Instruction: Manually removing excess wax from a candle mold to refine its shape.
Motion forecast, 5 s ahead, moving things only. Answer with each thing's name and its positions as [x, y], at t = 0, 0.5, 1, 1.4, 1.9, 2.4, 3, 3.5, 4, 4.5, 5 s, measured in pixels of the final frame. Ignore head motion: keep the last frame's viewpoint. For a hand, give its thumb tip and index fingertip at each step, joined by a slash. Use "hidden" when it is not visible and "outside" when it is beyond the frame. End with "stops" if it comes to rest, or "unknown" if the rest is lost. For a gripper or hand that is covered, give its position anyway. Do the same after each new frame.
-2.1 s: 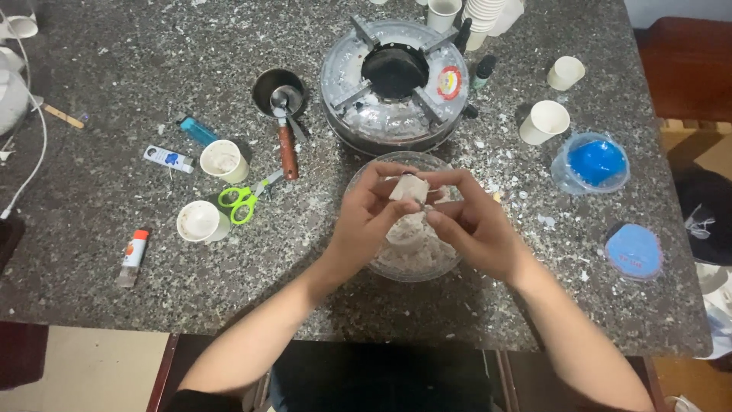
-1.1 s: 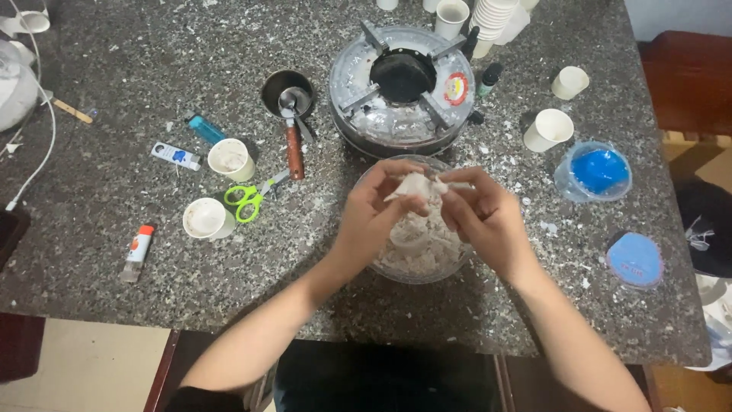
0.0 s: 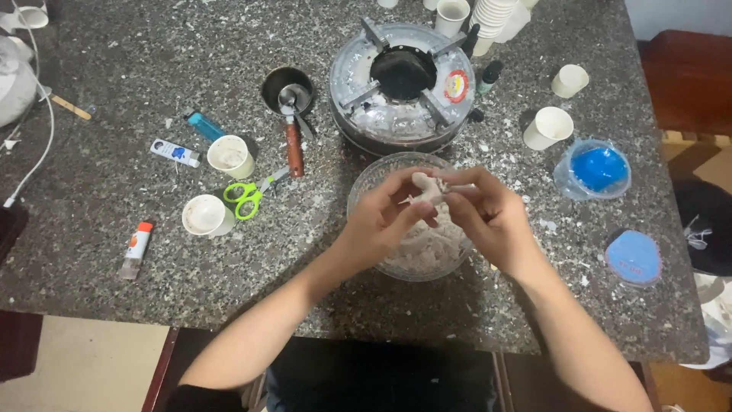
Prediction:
small white wax candle piece: [427, 189] [422, 182] [421, 190] [416, 189] [419, 190] [420, 187] [417, 187] [411, 175] [416, 184] stops
small metal craft knife: [455, 190] [442, 198] [443, 202] [434, 209] [439, 205] [441, 194] [440, 193] [432, 199] [437, 194] [442, 185] [442, 182]
left hand: [429, 210]/[432, 176] [423, 200]/[427, 170] [415, 184]/[436, 176] [414, 193]/[437, 175] [419, 195]/[437, 194] [415, 189]/[428, 199] [417, 186]/[434, 193] [396, 166]/[421, 168] [404, 179]/[421, 175] [403, 180]/[419, 177] [405, 184]/[415, 180]
right hand: [447, 196]/[434, 178] [444, 200]/[434, 176] [447, 202]/[433, 175] [435, 214]/[426, 185] [434, 203]/[431, 179] [424, 203]/[419, 180] [433, 194]/[422, 177] [419, 200]/[415, 167] [425, 202]/[416, 171] [427, 191]/[419, 172] [443, 188]/[430, 178]

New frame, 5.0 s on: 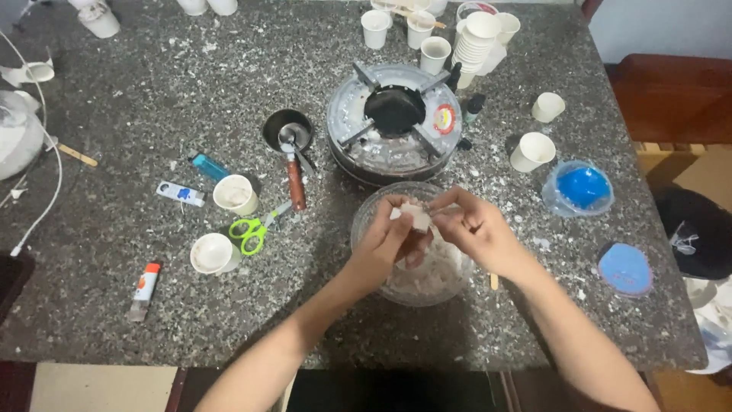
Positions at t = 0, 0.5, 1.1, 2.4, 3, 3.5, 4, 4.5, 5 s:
small metal craft knife: [440, 211] [444, 214] [442, 219] [441, 222] [438, 224] [438, 223] [438, 234] [439, 226] [440, 221]
right hand: [442, 217]/[429, 207] [447, 224]/[431, 213] [444, 222]/[433, 221] [446, 226]/[428, 202] [437, 234]/[429, 215] [439, 234]/[425, 212] [437, 238]/[423, 209] [443, 233]/[426, 209] [442, 230]/[426, 214]

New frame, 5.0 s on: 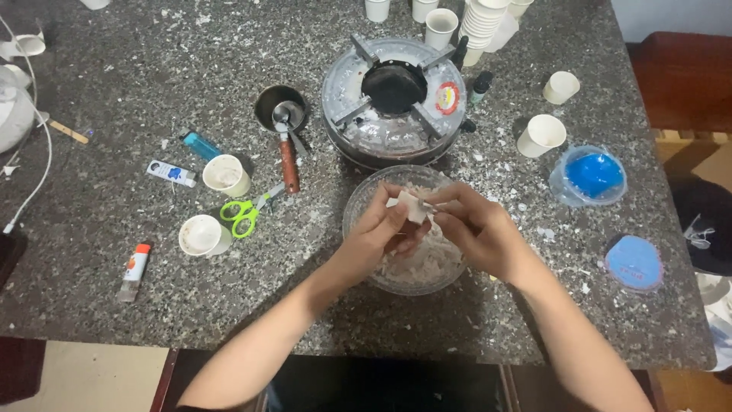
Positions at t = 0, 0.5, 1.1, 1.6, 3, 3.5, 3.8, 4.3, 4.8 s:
small white wax candle piece: [412, 206] [407, 203] [396, 184] [415, 189] [414, 197] [409, 197] [407, 198] [409, 197] [414, 208]
small metal craft knife: [436, 209] [431, 211] [433, 191] [435, 199] [434, 215] [434, 212] [434, 208] [432, 216] [440, 202]
left hand: [402, 200]/[414, 199] [399, 197]/[409, 196] [389, 191]/[396, 173] [419, 202]/[423, 175] [418, 212]/[413, 180] [416, 215]/[404, 164] [421, 220]/[409, 170] [421, 216]/[405, 172] [433, 227]/[419, 194]
right hand: [437, 218]/[421, 201] [434, 219]/[421, 199] [433, 194]/[417, 171] [429, 202]/[419, 172] [432, 220]/[427, 183] [431, 215]/[427, 178] [428, 215]/[427, 188] [430, 222]/[422, 189] [438, 210]/[431, 191]

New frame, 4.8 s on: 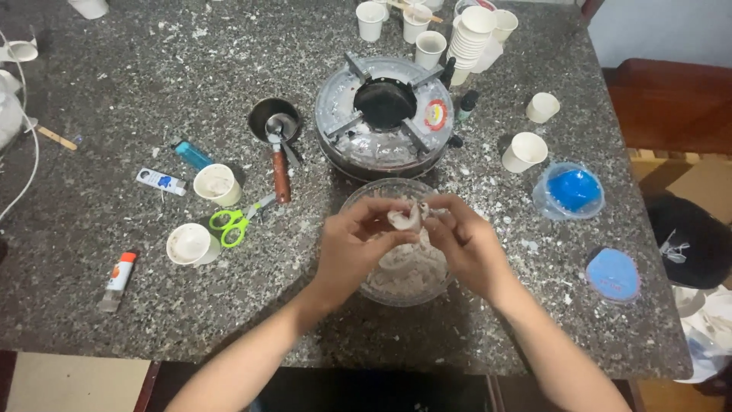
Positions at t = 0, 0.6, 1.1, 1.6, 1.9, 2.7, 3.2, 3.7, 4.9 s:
small white wax candle piece: [404, 219] [402, 219] [404, 216] [399, 212] [399, 219] [398, 215] [406, 221] [394, 201] [399, 212]
small metal craft knife: [429, 214] [423, 223] [431, 205] [418, 230] [415, 237] [414, 236] [436, 207] [442, 217] [425, 224]
left hand: [422, 238]/[409, 205] [417, 239]/[405, 209] [421, 239]/[408, 208] [387, 208]/[402, 187] [385, 212]/[403, 187] [389, 211]/[399, 194] [395, 221]/[401, 206] [399, 221]/[387, 189] [406, 225]/[402, 198]
right hand: [426, 221]/[420, 203] [423, 234]/[412, 207] [432, 213]/[418, 199] [417, 235]/[408, 196] [414, 242]/[402, 207] [414, 242]/[405, 208] [435, 216]/[427, 199] [427, 219]/[423, 195] [419, 229]/[409, 205]

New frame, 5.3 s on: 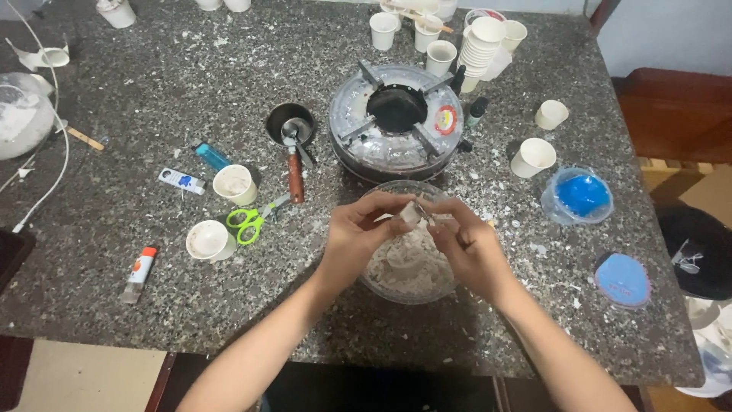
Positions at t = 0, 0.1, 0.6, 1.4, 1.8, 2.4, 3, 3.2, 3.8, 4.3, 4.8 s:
small white wax candle piece: [409, 214] [408, 211] [406, 211] [406, 207] [397, 204] [407, 207] [409, 220] stops
small metal craft knife: [430, 217] [432, 226] [427, 226] [433, 200] [433, 201] [426, 226] [435, 222] [439, 223] [435, 232] stops
left hand: [417, 225]/[414, 197] [417, 224]/[412, 193] [416, 222]/[410, 195] [412, 215]/[411, 193] [404, 205]/[411, 185] [413, 222]/[405, 191] [424, 232]/[416, 201] [424, 233]/[415, 200] [420, 233]/[413, 201] [417, 227]/[407, 198] [415, 226]/[410, 199]
right hand: [433, 226]/[422, 209] [428, 229]/[418, 208] [426, 232]/[415, 205] [446, 219]/[433, 188] [449, 225]/[431, 194] [431, 233]/[419, 197] [438, 232]/[424, 210] [438, 231]/[426, 207] [437, 239]/[423, 212] stops

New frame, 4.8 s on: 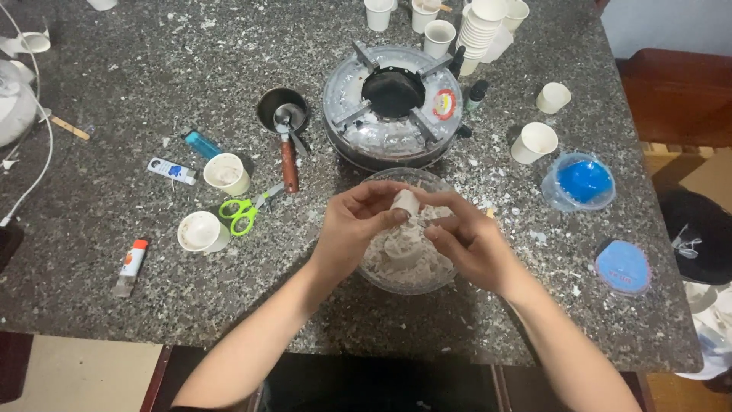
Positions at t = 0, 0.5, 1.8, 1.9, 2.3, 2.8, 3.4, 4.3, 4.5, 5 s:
small metal craft knife: [429, 224] [431, 218] [417, 214] [415, 213] [423, 214] [418, 223] [429, 209] [415, 218] [420, 219] [427, 217]

